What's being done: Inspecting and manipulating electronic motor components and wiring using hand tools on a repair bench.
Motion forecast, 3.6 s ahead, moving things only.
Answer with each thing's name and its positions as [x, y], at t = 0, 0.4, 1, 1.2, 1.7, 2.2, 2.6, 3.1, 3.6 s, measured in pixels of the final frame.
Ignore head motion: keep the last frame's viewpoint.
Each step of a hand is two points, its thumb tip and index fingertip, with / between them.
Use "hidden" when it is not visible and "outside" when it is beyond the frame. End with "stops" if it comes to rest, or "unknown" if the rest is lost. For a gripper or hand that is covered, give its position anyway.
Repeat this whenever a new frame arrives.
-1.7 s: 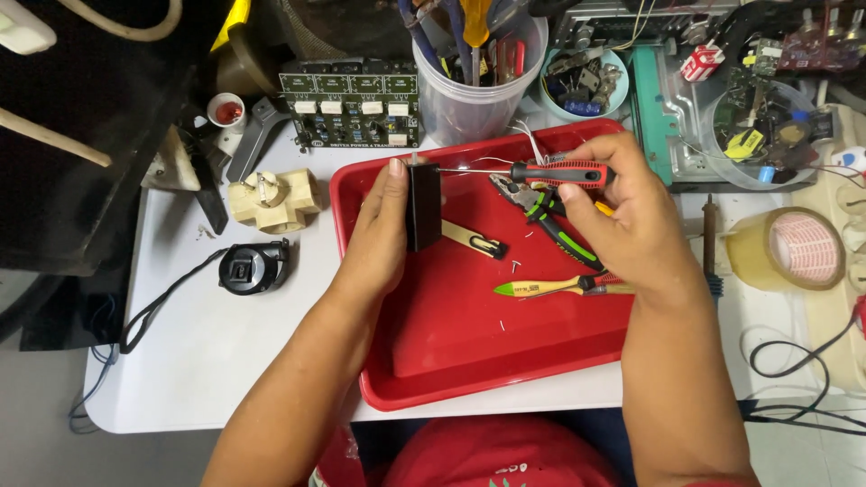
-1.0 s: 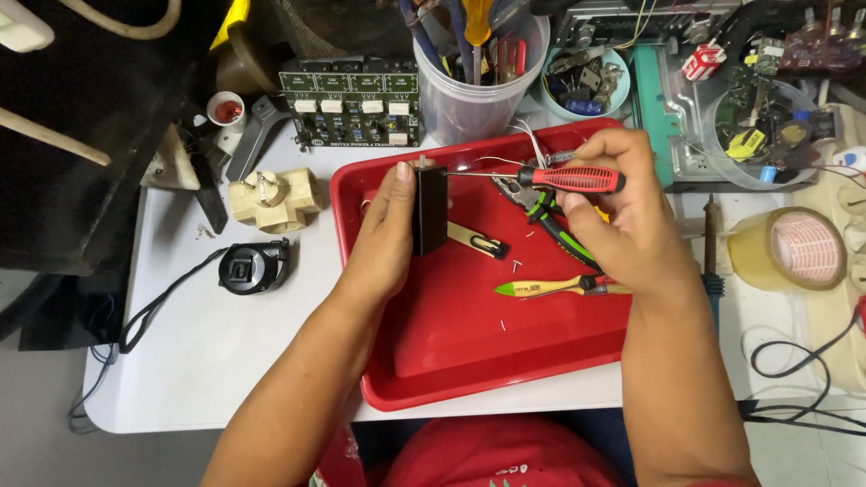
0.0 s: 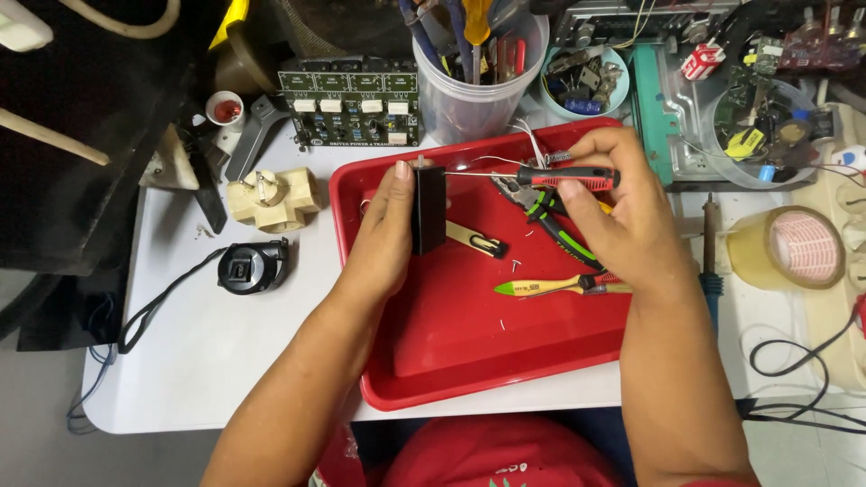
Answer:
small black box enclosure: [428, 210] [424, 207] [424, 207] [425, 207] [427, 208] [434, 205] [424, 205] [459, 266] [462, 272]
red and black screwdriver: [547, 177] [541, 176] [539, 174] [542, 176] [545, 179] [555, 182] [578, 175] [598, 175] [591, 185]
left hand: [406, 165]/[439, 169] [400, 160]/[432, 164] [399, 160]/[433, 165] [401, 161]/[435, 166] [402, 162]/[438, 166] [408, 167]/[438, 164] [437, 174]/[435, 166] [475, 241]/[453, 231] [471, 244]/[448, 234]
right hand: [568, 182]/[577, 157] [568, 188]/[576, 170] [572, 188]/[578, 169] [574, 176]/[578, 184] [562, 173]/[570, 168] [573, 177]/[579, 166] [605, 156]/[606, 158] [623, 163]/[625, 162] [609, 178]/[612, 171]

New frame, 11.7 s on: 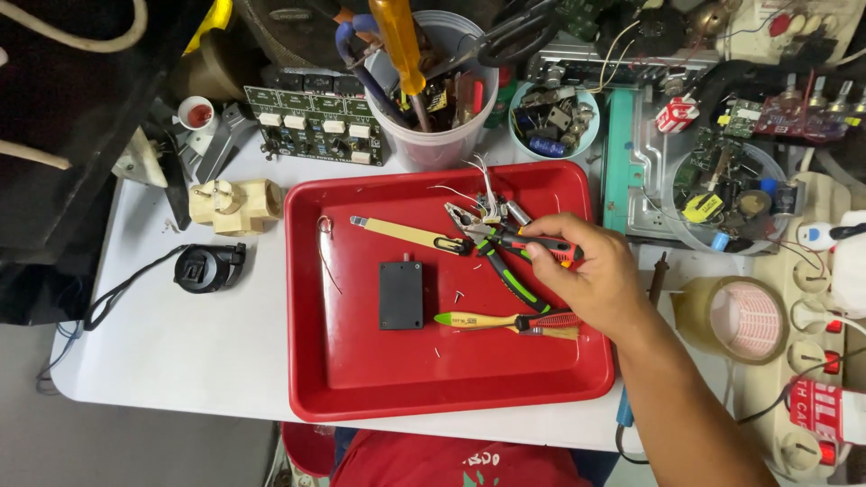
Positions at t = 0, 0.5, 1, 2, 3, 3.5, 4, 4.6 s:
red and black screwdriver: [521, 241] [556, 243] [562, 275] [526, 299] [499, 286] [499, 293] [500, 297] [519, 295]
right hand: [532, 252]/[523, 234] [568, 255]/[563, 236] [580, 288]/[581, 262] [535, 324]/[541, 272] [497, 306]/[503, 279] [498, 310]/[505, 287] [503, 312]/[501, 290] [520, 317]/[515, 294]

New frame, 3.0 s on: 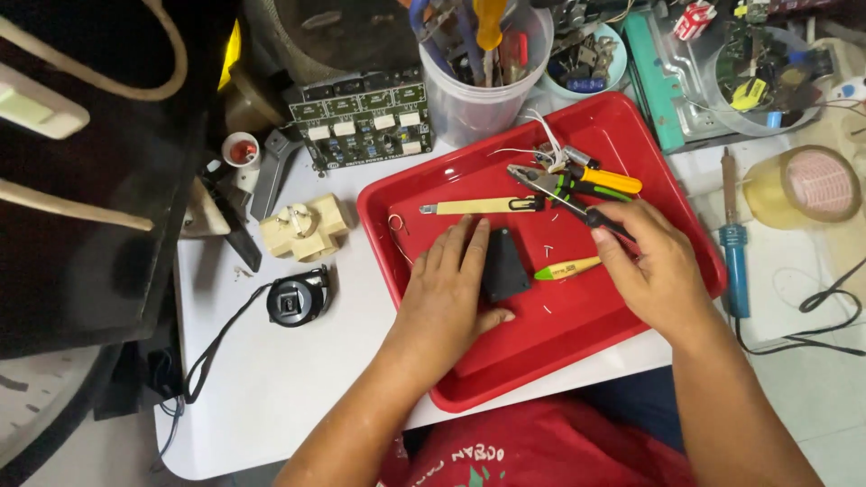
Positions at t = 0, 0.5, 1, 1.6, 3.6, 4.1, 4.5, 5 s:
red and black screwdriver: [595, 219] [603, 223] [606, 226] [622, 218] [651, 196] [665, 225] [648, 217] [660, 170]
left hand: [511, 322]/[484, 226] [516, 325]/[481, 243] [521, 421]/[520, 429] [501, 461]/[502, 468] outside [542, 252]/[524, 249] [528, 250]/[525, 250] [531, 227]/[524, 229]
right hand: [602, 238]/[595, 213] [609, 238]/[605, 216] [615, 238]/[602, 220] [632, 238]/[617, 220] [653, 212]/[643, 184] [666, 239]/[663, 221] [650, 232]/[652, 218] [653, 182]/[658, 181]

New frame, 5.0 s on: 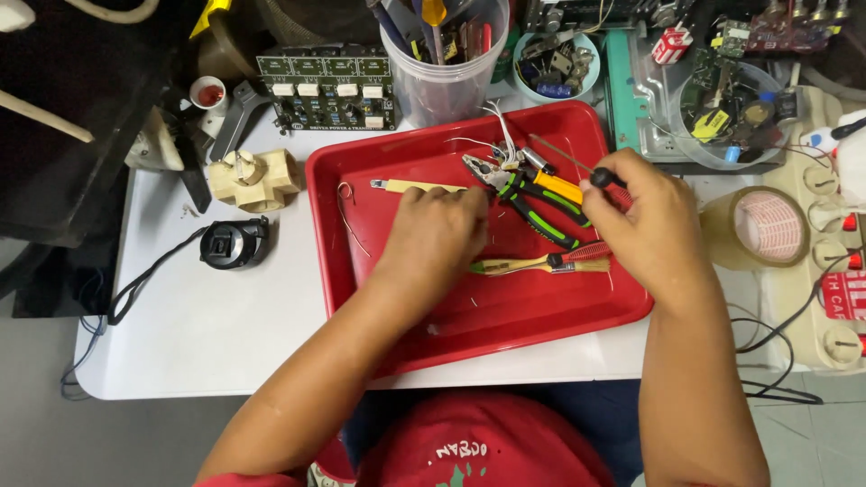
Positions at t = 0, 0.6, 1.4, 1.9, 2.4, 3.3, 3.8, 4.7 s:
small black box enclosure: [433, 247] [433, 247] [433, 247] [433, 247] [436, 232] [409, 306] [396, 277] [447, 280]
red and black screwdriver: [599, 177] [511, 204] [487, 239] [549, 203] [560, 207] [607, 264] [602, 268] [600, 270]
left hand: [475, 215]/[468, 216] [469, 217]/[467, 201] [461, 219]/[468, 198] [438, 232]/[419, 206] [446, 282]/[425, 203] [437, 341]/[387, 259] [434, 308]/[369, 227] [464, 325]/[436, 239]
right hand: [591, 188]/[598, 188] [472, 219]/[465, 192] [460, 226]/[458, 205] [515, 194]/[509, 180] [527, 199]/[523, 187] [579, 254]/[575, 244] [574, 260]/[569, 252] [573, 261]/[569, 254]

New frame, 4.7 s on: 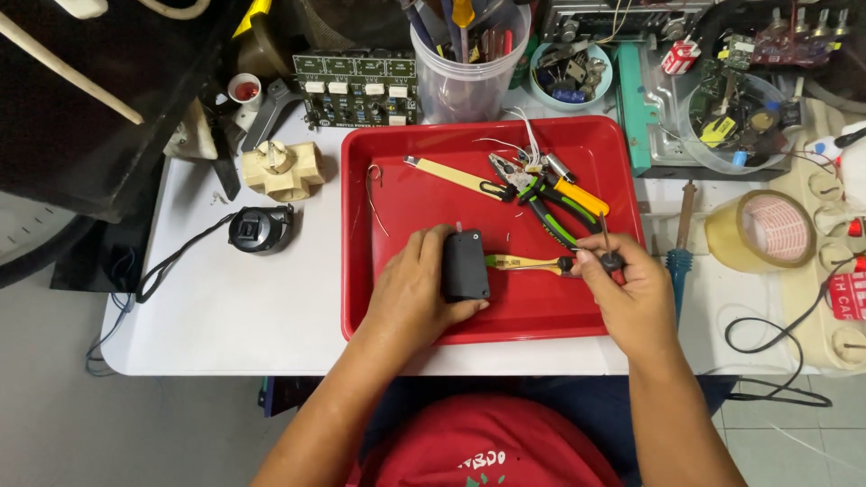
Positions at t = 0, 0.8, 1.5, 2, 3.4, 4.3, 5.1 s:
red and black screwdriver: [610, 261] [610, 275] [559, 137] [509, 81] [495, 78] [495, 75] [425, 69]
green circuit board with white relays: [357, 88] [357, 88] [357, 88] [362, 89] [364, 92] [320, 60] [266, 123]
clear plastic tub of tools: [468, 61] [468, 61] [468, 61] [468, 61] [469, 49] [466, 47] [398, 48]
left hand: [477, 312]/[453, 228] [482, 325]/[449, 243] [349, 94]/[334, 61] [347, 88]/[341, 64] [369, 104]/[353, 74] [319, 87]/[282, 62] [266, 145]/[219, 124]
right hand: [584, 253]/[580, 246] [589, 272]/[583, 262] [541, 137]/[540, 137] [500, 84]/[493, 75] [480, 85]/[477, 83] [477, 79]/[476, 84] [406, 73]/[407, 81]

